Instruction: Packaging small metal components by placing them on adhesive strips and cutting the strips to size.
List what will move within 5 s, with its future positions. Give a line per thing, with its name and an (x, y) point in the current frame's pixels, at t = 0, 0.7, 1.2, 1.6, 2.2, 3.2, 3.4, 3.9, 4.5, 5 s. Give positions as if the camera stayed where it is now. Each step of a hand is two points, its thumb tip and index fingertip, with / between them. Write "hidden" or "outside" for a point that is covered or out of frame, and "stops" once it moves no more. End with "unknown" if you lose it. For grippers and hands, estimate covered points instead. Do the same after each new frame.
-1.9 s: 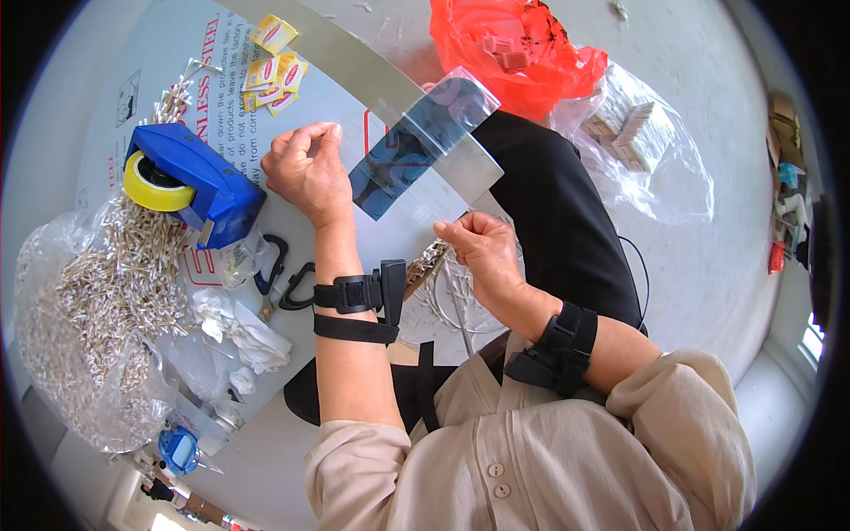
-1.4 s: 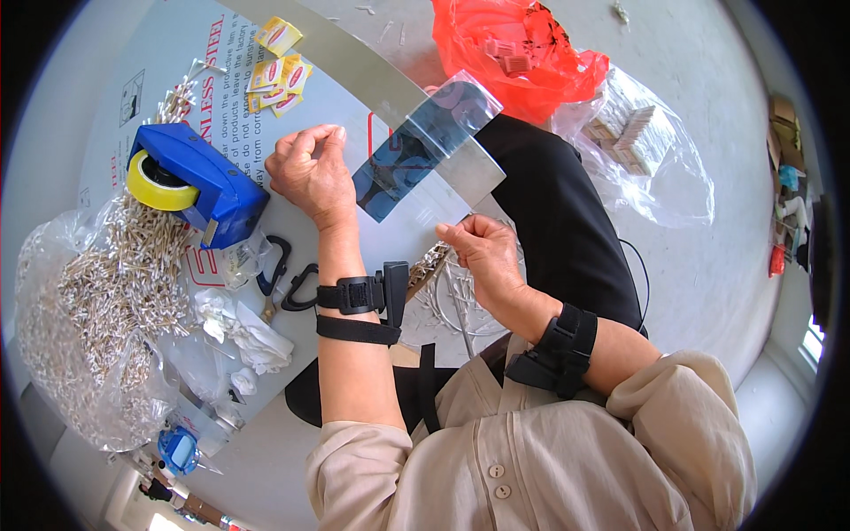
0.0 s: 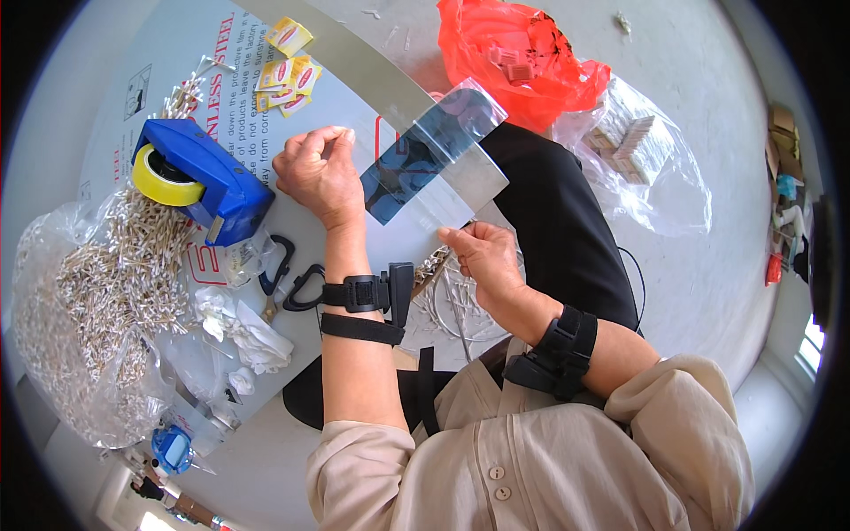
dark-handled scissors: (280, 284) (280, 284) (280, 284) (280, 284) (280, 284) (280, 284) (280, 284) (285, 288) (312, 308) (450, 222)
large crumpled white tissue: (262, 339) (262, 339) (262, 339) (262, 339) (262, 339) (262, 339) (262, 339) (262, 339) (262, 339) (325, 211)
clear tape strip: (398, 183) (399, 182) (402, 185) (401, 191) (413, 199) (417, 197) (416, 195) hidden hidden hidden
left hand: (350, 135)/(344, 132) (341, 132)/(315, 137) (376, 158)/(342, 118) (400, 198)/(364, 136) (423, 237)/(409, 172) (434, 249)/(453, 251) (447, 237)/(450, 238) (436, 242)/(442, 237) (463, 230)/(466, 233) (447, 230)/(444, 234)
right hand: (441, 231)/(459, 247) (442, 232)/(459, 247) (443, 231)/(460, 246) (443, 235)/(459, 247) (440, 236)/(457, 244) (466, 241)/(476, 237) (476, 236)/(479, 230) (304, 287)/(297, 279) (340, 309)/(324, 294) (490, 291)/(485, 219)

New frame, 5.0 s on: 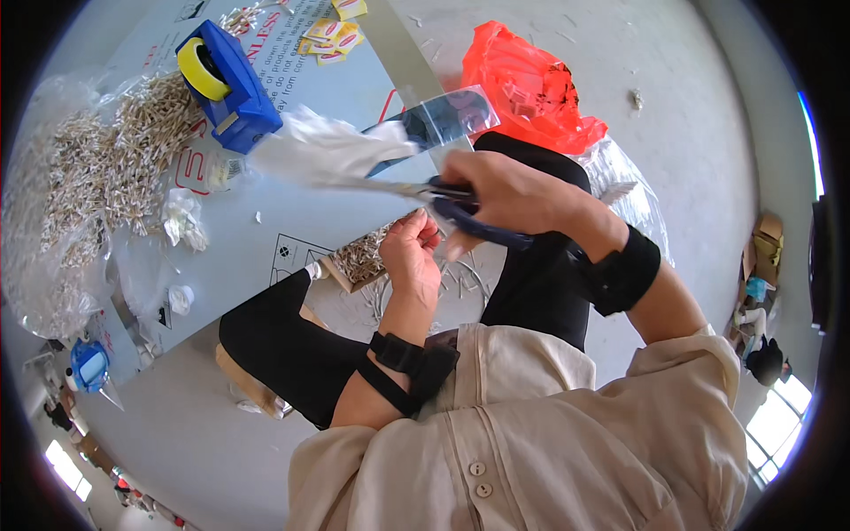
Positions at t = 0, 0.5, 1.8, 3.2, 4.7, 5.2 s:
dark-handled scissors: (428, 192) (506, 189) (545, 208) (525, 233) (525, 268) (524, 274)
large crumpled white tissue: (325, 149) (432, 185) (331, 189) stops
left hand: (421, 209)/(417, 212) (421, 214)/(416, 215) (423, 211)/(422, 216) (421, 209)/(417, 212) (410, 206)/(407, 220) (416, 208)/(404, 240)
right hand: (448, 252)/(460, 194) (549, 232)/(536, 195) (562, 250)/(561, 219) (547, 270)/(545, 237) (552, 307)/(549, 274) (552, 313)/(545, 277)

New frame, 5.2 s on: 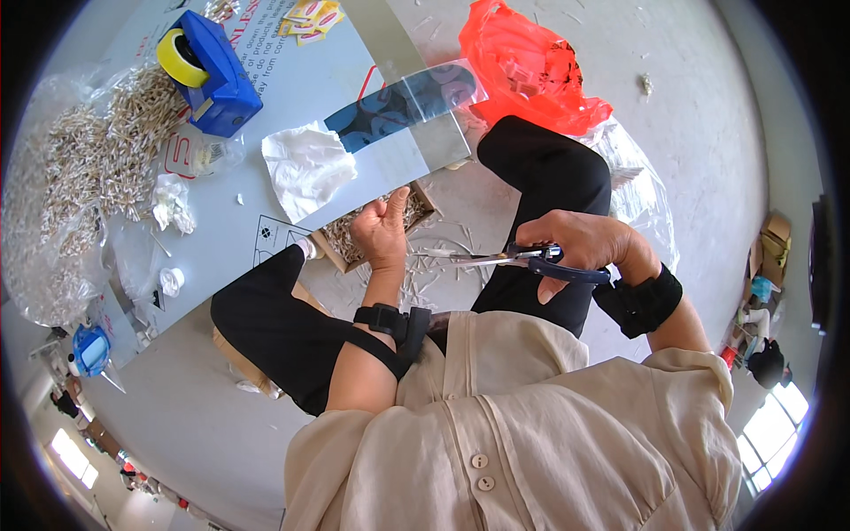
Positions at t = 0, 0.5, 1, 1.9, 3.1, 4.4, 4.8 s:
dark-handled scissors: (511, 259) (500, 266) (509, 272) (515, 275) (206, 250) (150, 225) (150, 225)
left hand: (402, 187)/(391, 220) (401, 195)/(388, 211) (382, 172)/(398, 202) (390, 185)/(398, 201) (230, 225)/(240, 234) (195, 170)/(193, 173) (206, 100)/(208, 101)
right hand: (538, 302)/(534, 263) (528, 309)/(521, 270) (530, 316)/(523, 274) (532, 317)/(518, 273) (266, 261)/(271, 242) (256, 158)/(257, 153) (231, 140)/(229, 121)

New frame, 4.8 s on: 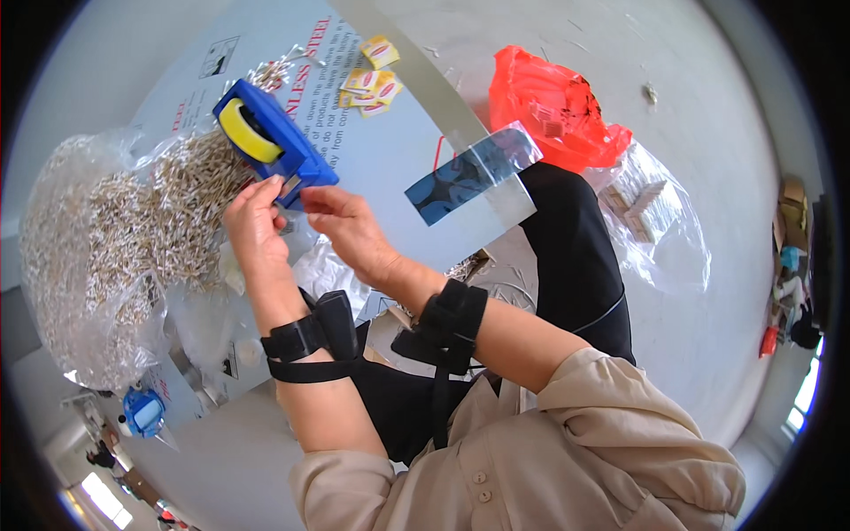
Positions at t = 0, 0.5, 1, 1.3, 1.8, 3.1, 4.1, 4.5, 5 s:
clear tape strip: (287, 183) (283, 189) (316, 224) (322, 235) (325, 240) (327, 245) (335, 249) (332, 248) (363, 259)
left hand: (276, 175)/(275, 176) (271, 183)/(265, 196) (316, 247)/(321, 256) (336, 268)/(340, 275) (350, 282)/(357, 296) (285, 188)/(292, 192) (298, 195)/(293, 201) (297, 194)/(293, 200) (333, 205)/(329, 208)
right hand: (310, 216)/(302, 196) (314, 204)/(302, 197) (335, 221)/(337, 241) (344, 259)/(352, 267) (351, 272)/(364, 280) (355, 292)/(368, 298) (367, 299)/(375, 307) (360, 296)/(371, 303) (394, 310)/(400, 312)

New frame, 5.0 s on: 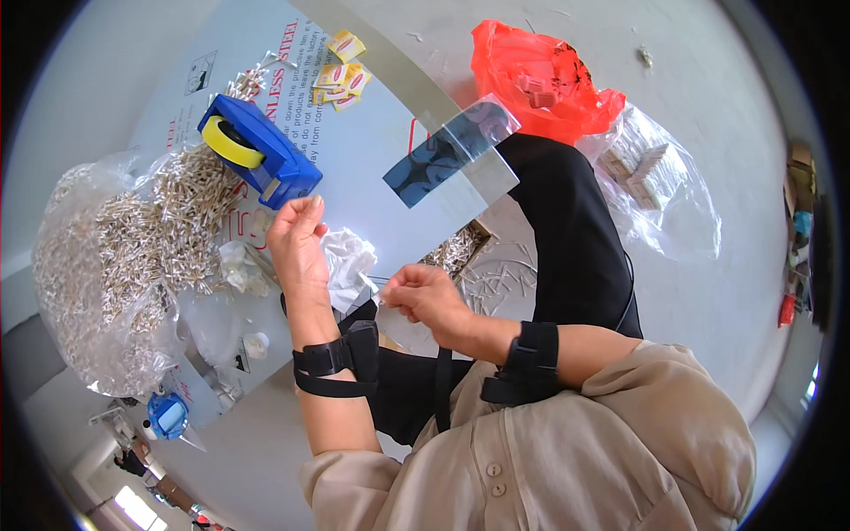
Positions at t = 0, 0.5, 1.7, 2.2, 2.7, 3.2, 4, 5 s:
clear tape strip: (349, 248) (411, 197) (405, 194) (404, 185) (406, 187) (409, 183) stops
left hand: (316, 200)/(313, 204) (371, 150)/(370, 150) (372, 147)/(366, 149) (373, 145)/(363, 143) (378, 148)/(369, 148) (379, 146)/(371, 147) stops
right hand: (383, 295)/(389, 297) (434, 243)/(439, 248) (437, 233)/(447, 238) (436, 223)/(454, 228) (437, 225)/(454, 231) (442, 220)/(459, 223) (439, 212)/(461, 219) (444, 211)/(462, 219)

